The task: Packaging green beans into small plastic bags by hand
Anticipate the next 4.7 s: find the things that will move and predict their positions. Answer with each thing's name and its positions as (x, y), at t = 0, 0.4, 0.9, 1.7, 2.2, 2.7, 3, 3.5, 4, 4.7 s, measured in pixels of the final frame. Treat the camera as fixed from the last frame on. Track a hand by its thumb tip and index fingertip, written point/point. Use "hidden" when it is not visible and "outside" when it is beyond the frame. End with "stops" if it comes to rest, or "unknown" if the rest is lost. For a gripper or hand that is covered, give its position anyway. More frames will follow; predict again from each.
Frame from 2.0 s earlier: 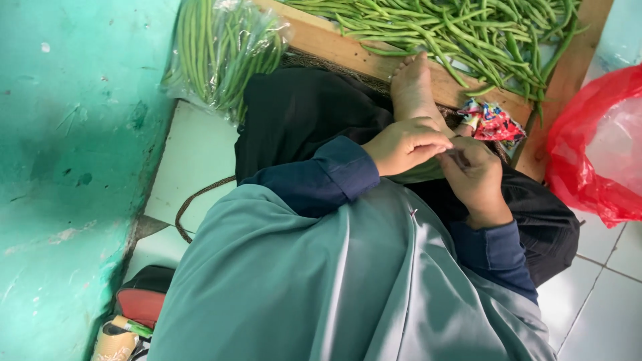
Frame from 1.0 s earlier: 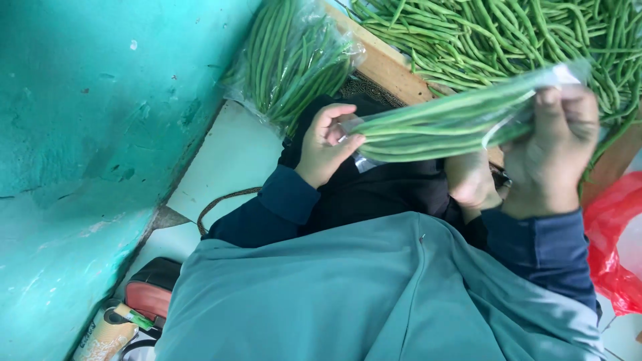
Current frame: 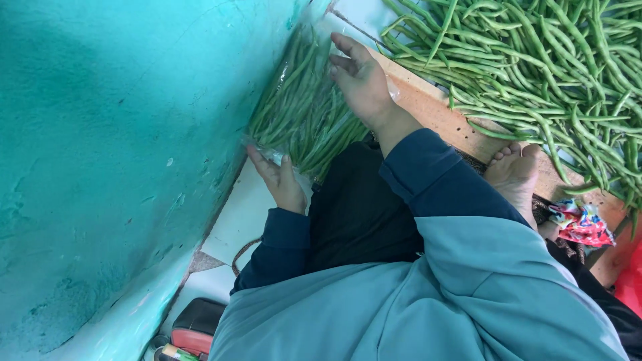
clear bag filled with green beans: (286, 95) (279, 70) stops
left hand: (282, 157)/(249, 149) (362, 187)/(337, 159) (483, 241)/(514, 220) outside outside outside outside outside outside outside
right hand: (336, 70)/(335, 38) (390, 136)/(387, 126) (557, 232)/(564, 220) outside outside outside outside outside (607, 277)/(619, 271) (623, 260)/(623, 259)

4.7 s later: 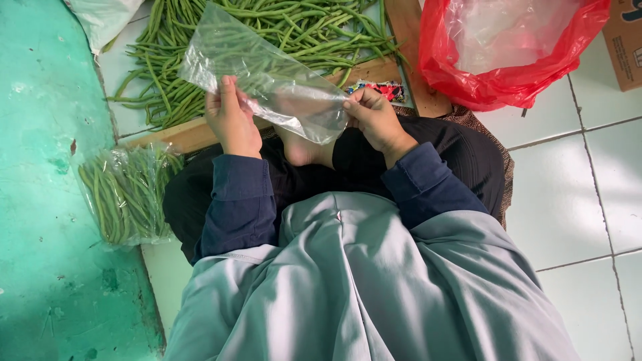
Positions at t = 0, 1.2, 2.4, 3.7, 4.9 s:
small clear plastic bag: (264, 78) (282, 129) (201, 135) (136, 40) (185, 43)
left hand: (226, 79)/(236, 80) (319, 149)/(313, 148) (182, 152)/(179, 155) (145, 56)/(138, 56) (221, 52)/(221, 45)
right hand: (341, 104)/(345, 103) (315, 145)/(320, 133) (301, 170)/(328, 147) (321, 94)/(326, 85) (316, 7)/(321, 12)

